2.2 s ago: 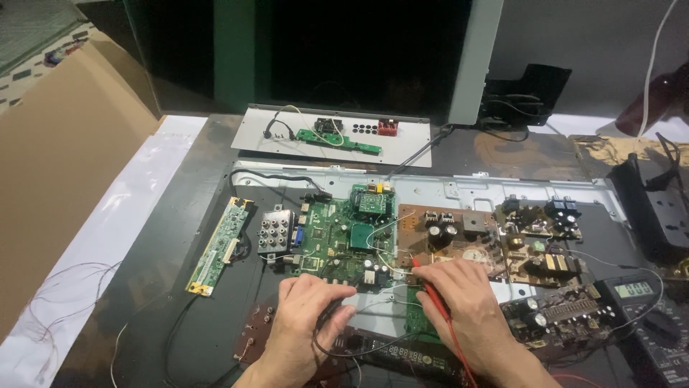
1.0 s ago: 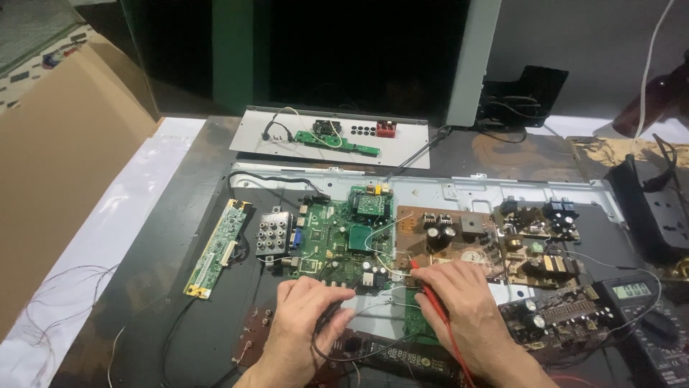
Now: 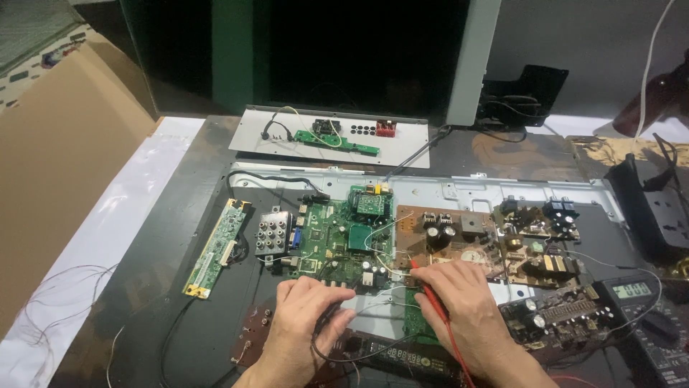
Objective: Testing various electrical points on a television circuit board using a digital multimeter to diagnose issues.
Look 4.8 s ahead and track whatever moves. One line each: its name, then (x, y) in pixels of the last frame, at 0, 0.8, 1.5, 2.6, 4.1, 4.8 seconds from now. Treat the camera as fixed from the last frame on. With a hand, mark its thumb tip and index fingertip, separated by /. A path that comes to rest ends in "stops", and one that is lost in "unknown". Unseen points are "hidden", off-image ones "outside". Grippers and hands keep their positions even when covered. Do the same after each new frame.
black multimeter probe: (329, 310) (329, 312) (321, 320) stops
left hand: (352, 311)/(351, 294) (353, 313)/(351, 295) (348, 310)/(349, 304) (345, 308)/(347, 311) stops

